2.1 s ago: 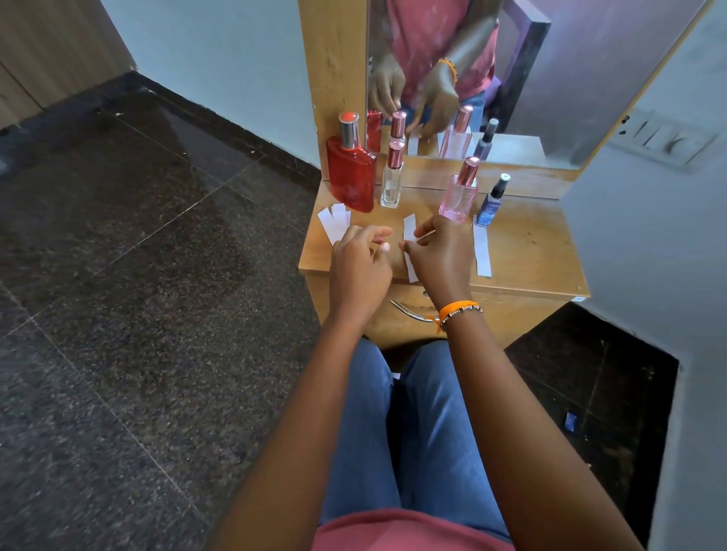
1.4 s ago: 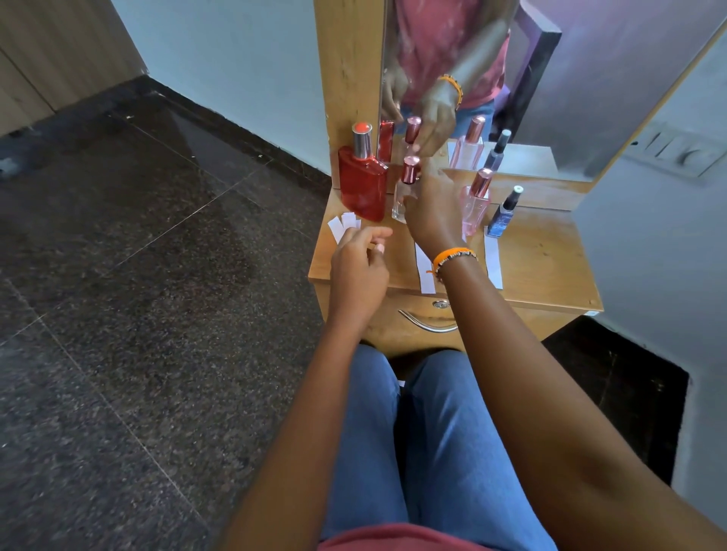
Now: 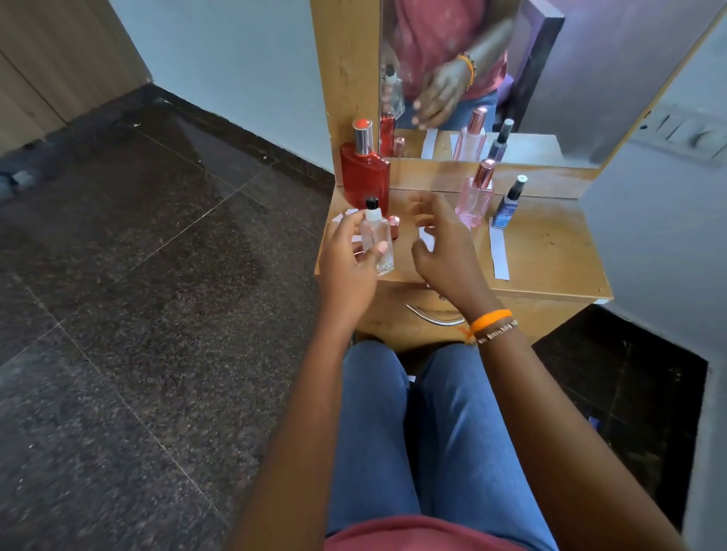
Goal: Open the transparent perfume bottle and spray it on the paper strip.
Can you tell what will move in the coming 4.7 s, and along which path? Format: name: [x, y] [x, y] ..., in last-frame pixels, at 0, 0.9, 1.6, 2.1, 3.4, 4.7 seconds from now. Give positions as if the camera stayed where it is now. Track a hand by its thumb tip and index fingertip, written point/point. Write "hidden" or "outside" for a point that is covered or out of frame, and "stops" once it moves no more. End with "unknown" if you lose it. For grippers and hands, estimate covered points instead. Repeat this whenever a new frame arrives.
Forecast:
clear glass perfume bottle: [377, 241] [503, 245] [509, 261] [501, 263] [494, 283] [544, 228]
rose-gold perfume cap: [393, 226] [393, 226] [393, 226] [393, 226] [393, 226] [472, 238]
white paper strip: [427, 241] [449, 257] [474, 252] [474, 271] [476, 290] [564, 241]
left hand: [381, 241]/[371, 213] [428, 245]/[426, 233] [453, 244]/[458, 249] [456, 262]/[461, 243] [475, 281]/[463, 247] [477, 244]/[476, 242]
right hand: [417, 244]/[408, 202] [485, 255]/[485, 223] [513, 232]/[486, 215] [488, 251]/[488, 210] [466, 267]/[478, 241] [531, 231]/[542, 208]

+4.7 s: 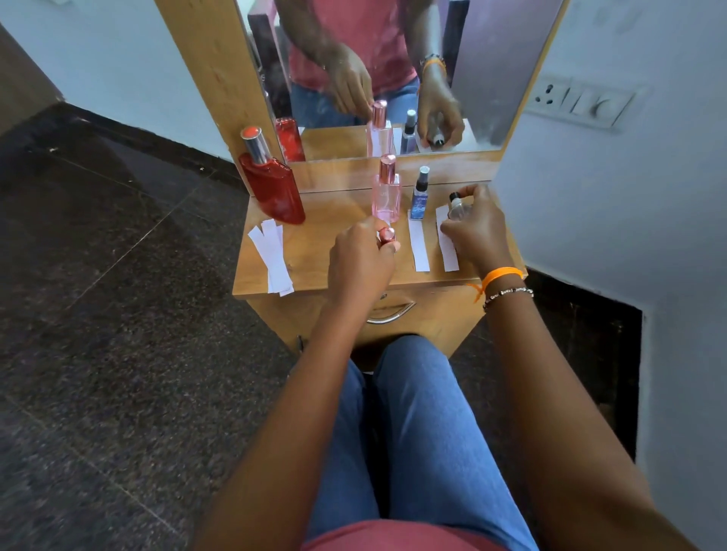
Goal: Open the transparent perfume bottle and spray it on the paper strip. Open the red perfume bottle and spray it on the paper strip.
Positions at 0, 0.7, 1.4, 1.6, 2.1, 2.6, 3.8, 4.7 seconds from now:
clear glass perfume bottle: [459, 214] [433, 251] [437, 251] [421, 263] [442, 258] [435, 254] [443, 198] [443, 198]
rose-gold perfume cap: [385, 235] [403, 230] [391, 234] [400, 233] [448, 215] [451, 212] [452, 168] [452, 168]
left hand: [391, 240]/[390, 239] [404, 217]/[409, 230] [388, 222]/[401, 235] [398, 219]/[409, 235] [421, 269]/[428, 255] [433, 280]/[437, 255] [370, 253]/[384, 242] [268, 276]/[260, 250]
right hand: [447, 219]/[455, 194] [409, 265]/[414, 208] [418, 268]/[426, 204] [405, 281]/[413, 203] [453, 216]/[440, 197] [432, 223]/[450, 190] [450, 209]/[473, 183] [276, 271]/[283, 260]

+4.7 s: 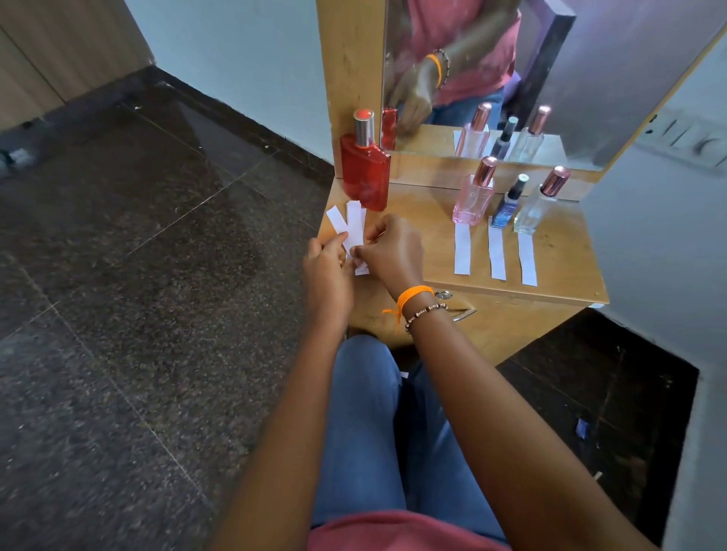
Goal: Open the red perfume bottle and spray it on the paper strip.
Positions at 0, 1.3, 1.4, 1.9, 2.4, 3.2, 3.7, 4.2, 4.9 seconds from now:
red perfume bottle: [366, 174] [366, 174] [366, 174] [366, 174] [366, 174] [367, 170] [425, 199] [448, 251] [386, 248]
silver cap with red top: [363, 127] [363, 127] [363, 127] [363, 127] [363, 127] [368, 128] [428, 151] [507, 205] [421, 192]
white paper strip: hidden hidden hidden [357, 224] [401, 230] [417, 243] [430, 253] stops
stack of white paper strips: [353, 233] [358, 238] [358, 238] [358, 241] [359, 240] [397, 219] stops
left hand: [348, 255]/[344, 229] [360, 259]/[351, 239] [360, 259]/[352, 239] [359, 258]/[355, 235] [359, 253]/[356, 233] [367, 231]/[377, 215] [400, 204]/[387, 175] [461, 249]/[453, 219] [383, 235]/[386, 215]
right hand: [356, 251]/[366, 243] [364, 245]/[365, 240] [366, 245]/[365, 238] [377, 245]/[371, 241] [410, 255]/[410, 247] [378, 189]/[388, 155] [440, 209]/[442, 178] [480, 180]/[506, 188] [423, 202]/[425, 176]

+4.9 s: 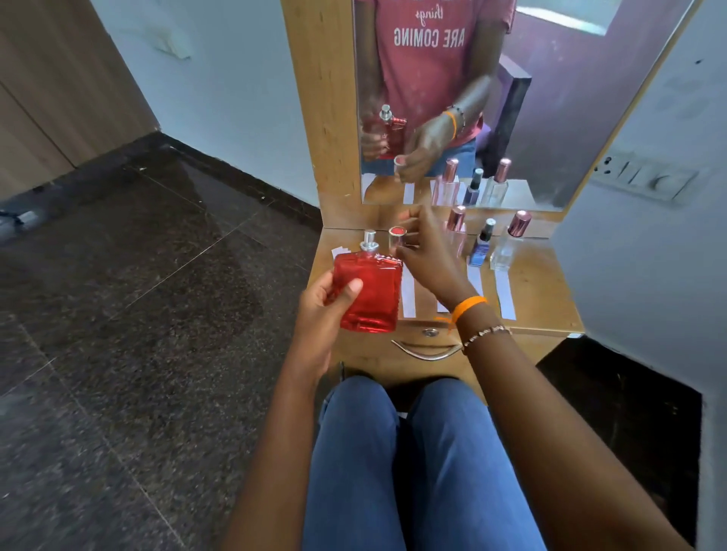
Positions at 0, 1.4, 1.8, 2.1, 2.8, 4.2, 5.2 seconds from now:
red perfume bottle: [367, 292] [472, 310] [462, 318] [469, 330] [455, 280] [585, 334] [578, 337]
silver cap with red top: [396, 239] [380, 247] stops
white paper strip: [408, 291] [408, 273] [404, 282] [408, 294] [418, 293] [519, 298] [530, 288]
left hand: [362, 281]/[365, 263] [413, 285]/[408, 263] [406, 287]/[410, 272] [409, 282]/[416, 282] [420, 283]/[419, 251] [513, 291]/[523, 283] [528, 286]/[538, 268]
right hand: [400, 248]/[399, 225] [468, 294]/[482, 238] [453, 297]/[467, 246] [466, 308]/[460, 255] [444, 287]/[437, 240] [555, 313]/[590, 266] [549, 316]/[584, 273]

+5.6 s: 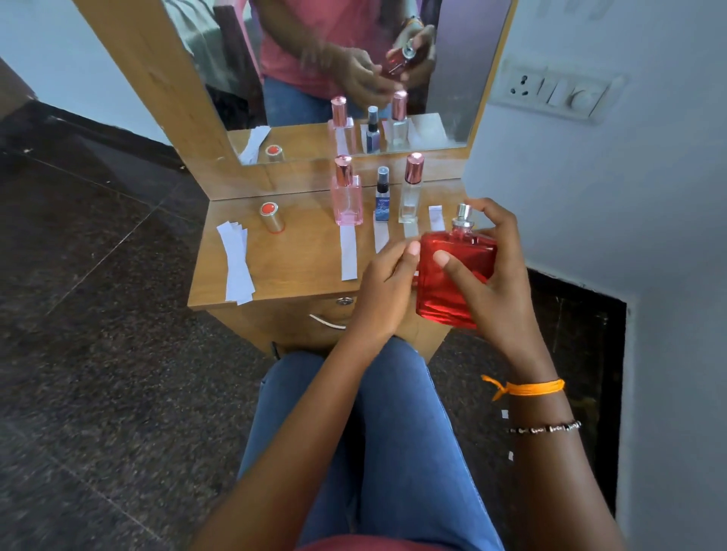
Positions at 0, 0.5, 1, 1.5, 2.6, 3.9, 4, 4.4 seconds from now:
red perfume bottle: [454, 279] [283, 262] [253, 257] [291, 257] [309, 263] [459, 235] [457, 213] [444, 190]
silver cap with red top: [271, 217] [271, 217] [281, 203] [287, 191] [303, 203] [484, 177] [488, 160] [465, 140]
left hand: [414, 241]/[438, 237] [280, 257]/[267, 234] [250, 250]/[233, 231] [285, 250]/[274, 224] [301, 252]/[291, 231] [374, 271]/[387, 255] [368, 267]/[382, 258] [361, 268]/[374, 260]
right hand: [437, 253]/[467, 203] [318, 209]/[286, 188] [294, 215]/[272, 204] [292, 199]/[269, 168] [299, 202]/[297, 191] [460, 216]/[479, 207] [460, 195]/[479, 191] [442, 171]/[462, 171]

